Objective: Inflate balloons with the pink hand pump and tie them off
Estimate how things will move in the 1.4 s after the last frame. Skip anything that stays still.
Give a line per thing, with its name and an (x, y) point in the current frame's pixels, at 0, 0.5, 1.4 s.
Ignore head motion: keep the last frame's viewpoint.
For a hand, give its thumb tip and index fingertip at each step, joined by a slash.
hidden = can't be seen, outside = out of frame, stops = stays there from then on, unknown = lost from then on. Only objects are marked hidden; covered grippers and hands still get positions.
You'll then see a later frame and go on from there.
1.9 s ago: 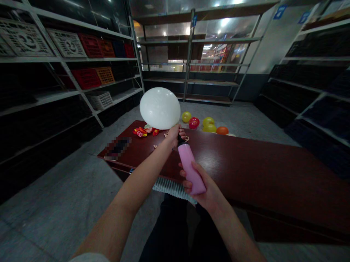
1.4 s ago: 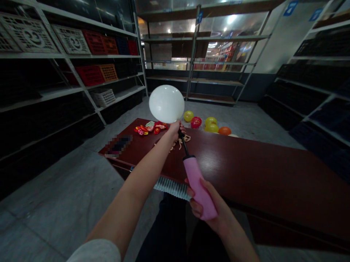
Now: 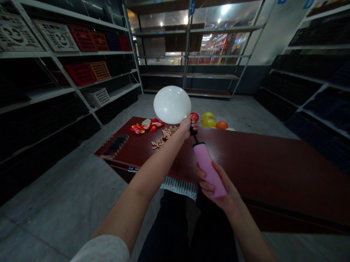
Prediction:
white balloon: (172, 104) (170, 107) (166, 95)
pink hand pump: (208, 168) (202, 163) (196, 160)
right hand: (210, 163)/(198, 165) (204, 159)/(192, 161) (197, 152)/(185, 155)

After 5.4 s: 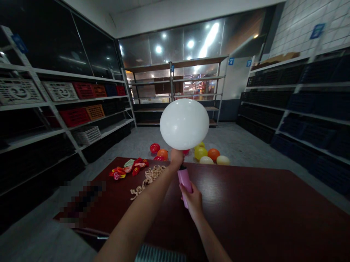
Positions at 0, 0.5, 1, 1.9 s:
white balloon: hidden (125, 115) (129, 162) (117, 134)
pink hand pump: (185, 186) (179, 201) (163, 212) outside
right hand: (179, 185)/(180, 183) (181, 194)/(174, 202) (165, 205)/(160, 208) (171, 258)/outside

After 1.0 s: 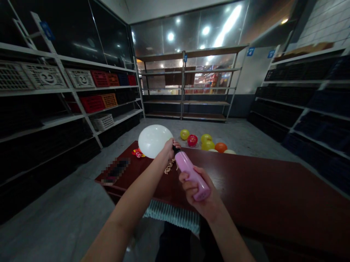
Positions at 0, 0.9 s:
white balloon: (155, 140) (146, 116)
pink hand pump: (191, 173) (199, 204)
left hand: (178, 140)/(172, 141) (169, 133)/(165, 135)
right hand: (194, 168)/(188, 172) (203, 196)/(191, 211)

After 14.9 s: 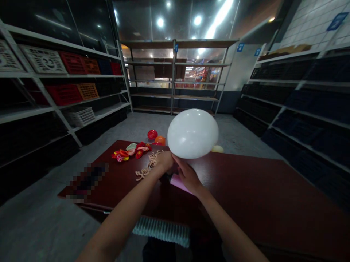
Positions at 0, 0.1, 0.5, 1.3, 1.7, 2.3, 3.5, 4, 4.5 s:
white balloon: hidden hidden (190, 125) (182, 124) (198, 119) (194, 123) (181, 124) (181, 124) (175, 131)
curly beige ribbon: hidden hidden hidden hidden (171, 158) (176, 149) (179, 151) stops
right hand: (181, 170)/(172, 155) (183, 169)/(174, 153) (188, 156)/(183, 148) (187, 145)/(186, 147) (192, 137)/(195, 138) (192, 137)/(193, 137) (182, 140)/(184, 139) (185, 136)/(185, 135) (189, 132)/(190, 139)

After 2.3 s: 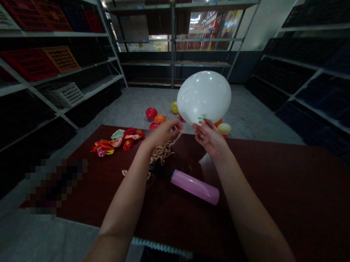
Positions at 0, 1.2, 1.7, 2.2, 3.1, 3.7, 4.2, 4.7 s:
white balloon: (204, 98) (183, 102) (183, 101) (174, 114) (186, 106) (195, 105) (203, 108) (180, 119)
curly beige ribbon: (176, 140) (180, 145) (180, 147) (183, 147) (182, 148) (181, 147) (190, 140) (213, 133)
left hand: (183, 131)/(182, 132) (188, 128)/(193, 115) (191, 120)/(197, 119) (193, 129)/(203, 124) (195, 125)/(202, 124) (189, 110)/(187, 112) (186, 112)/(187, 115) (208, 140)/(214, 140)
right hand: (200, 120)/(202, 121) (185, 127)/(187, 124) (190, 122)/(190, 120) (197, 115)/(197, 124) (204, 116)/(202, 118) (181, 130)/(183, 131) (192, 126)/(194, 132) unknown

